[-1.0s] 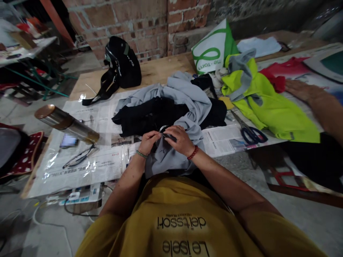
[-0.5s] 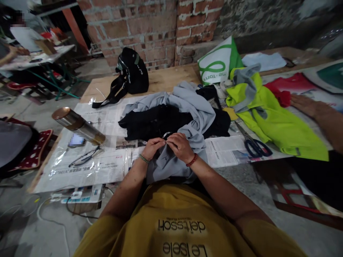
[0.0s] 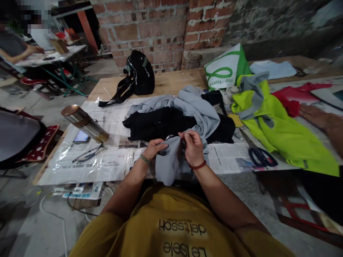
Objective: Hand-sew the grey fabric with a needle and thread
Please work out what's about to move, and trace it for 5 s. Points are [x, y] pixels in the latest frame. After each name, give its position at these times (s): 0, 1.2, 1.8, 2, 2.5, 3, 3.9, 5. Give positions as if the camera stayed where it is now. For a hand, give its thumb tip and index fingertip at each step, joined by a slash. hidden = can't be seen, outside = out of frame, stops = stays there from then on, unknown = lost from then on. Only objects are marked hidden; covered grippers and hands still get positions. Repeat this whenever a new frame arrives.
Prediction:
grey fabric garment: [173, 157] [187, 155] [184, 154] [173, 156] [170, 166] [172, 168] [171, 166] [175, 158]
sewing needle with thread: [180, 135] [235, 138] [230, 137] [177, 150] [167, 148] [166, 147] [165, 140] [167, 138]
left hand: [169, 145]/[166, 147] [163, 145]/[163, 142] [163, 144]/[161, 141] [163, 144]/[161, 141] [163, 144]/[163, 143] [164, 145]/[164, 144] stops
right hand: [187, 133]/[186, 134] [245, 134]/[244, 135] [231, 136]/[230, 136] [181, 152]/[180, 150] [166, 148]/[166, 149] [164, 147]/[166, 150] [167, 144]/[170, 141] [168, 136]/[169, 137]

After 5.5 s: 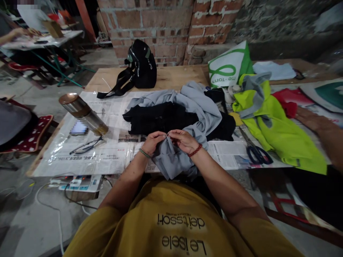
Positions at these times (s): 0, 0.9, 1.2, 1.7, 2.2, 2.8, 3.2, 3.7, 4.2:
grey fabric garment: [176, 156] [179, 152] [182, 151] [182, 151] [179, 154] [179, 154] [179, 154] stops
sewing needle with thread: [168, 134] [186, 108] [199, 100] [206, 91] [166, 130] stops
right hand: [169, 134]/[169, 133] [185, 103]/[187, 107] [199, 95]/[198, 98] [204, 89]/[203, 92] [170, 130]/[164, 133] [167, 135]/[162, 137] [168, 135]/[163, 134] [166, 129]/[167, 126] [164, 130]/[167, 133]

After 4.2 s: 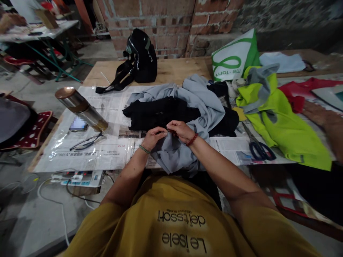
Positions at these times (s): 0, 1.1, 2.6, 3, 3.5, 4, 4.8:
grey fabric garment: [178, 152] [174, 155] [171, 150] [172, 147] [168, 149] [167, 152] [181, 147]
sewing needle with thread: [167, 128] [161, 131] [166, 129] [173, 120] [164, 127] [160, 133] [189, 100]
left hand: [167, 134]/[166, 132] [162, 130]/[161, 126] [162, 129]/[163, 129] [164, 130]/[165, 130] [161, 130]/[162, 129] [162, 130]/[161, 130] [163, 132]/[162, 129]
right hand: [165, 126]/[168, 129] [163, 133]/[160, 132] [167, 128]/[166, 130] [174, 116]/[174, 119] [164, 127]/[167, 124] [160, 132]/[162, 131] [188, 95]/[187, 100]

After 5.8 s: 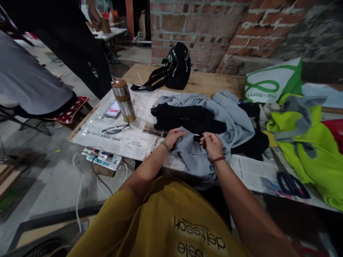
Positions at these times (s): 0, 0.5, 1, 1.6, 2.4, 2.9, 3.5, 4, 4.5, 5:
grey fabric garment: [193, 153] [193, 155] [193, 155] [194, 155] [193, 155] [194, 154] [207, 155] [197, 163] stops
sewing needle with thread: [203, 134] [202, 136] [201, 138] [201, 137] [201, 137] [205, 135] [247, 130] [196, 141] [192, 141] [191, 141]
right hand: [203, 133]/[202, 135] [201, 135]/[201, 136] [201, 136]/[200, 136] [201, 136]/[200, 137] [201, 136]/[200, 137] [207, 133]/[206, 133] [256, 128]/[251, 129] [197, 143]/[194, 143] [192, 142]/[191, 145] [191, 141]/[190, 145]

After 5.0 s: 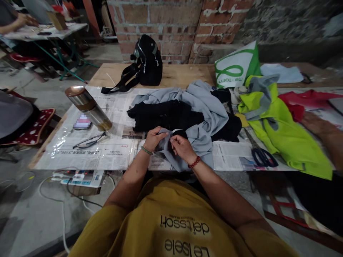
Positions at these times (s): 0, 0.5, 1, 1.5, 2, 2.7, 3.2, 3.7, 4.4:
grey fabric garment: [178, 161] [178, 160] [178, 160] [182, 154] [180, 154] [179, 153] [183, 152] [187, 151] [183, 153]
sewing needle with thread: [170, 138] [173, 135] [172, 130] [173, 130] [174, 130] [177, 128] [190, 117] [217, 107] [173, 129]
left hand: [169, 134]/[167, 133] [171, 137]/[172, 137] [172, 137]/[173, 135] [174, 139]/[174, 137] [171, 133]/[169, 134] [172, 134]/[169, 135] [169, 132]/[166, 133] stops
right hand: [171, 139]/[171, 143] [170, 136]/[171, 140] [172, 136]/[174, 135] [174, 129]/[171, 131] [174, 129]/[175, 130] [176, 124]/[178, 127] [190, 116]/[191, 116] [212, 107]/[214, 109] [175, 130]/[171, 132]

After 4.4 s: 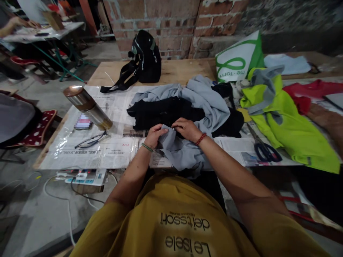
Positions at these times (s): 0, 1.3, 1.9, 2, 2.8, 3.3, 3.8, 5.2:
grey fabric garment: [184, 150] [183, 151] [183, 153] [183, 153] [180, 156] [179, 153] [185, 149] [180, 157]
sewing needle with thread: [173, 126] [171, 128] [171, 128] [171, 128] [168, 128] [171, 125] [189, 100] [168, 134]
right hand: [175, 127]/[170, 129] [175, 131]/[169, 131] [174, 132]/[169, 133] [174, 131]/[169, 132] [169, 129]/[168, 131] [174, 122]/[172, 125] [188, 95]/[188, 98] [168, 135]/[167, 136]

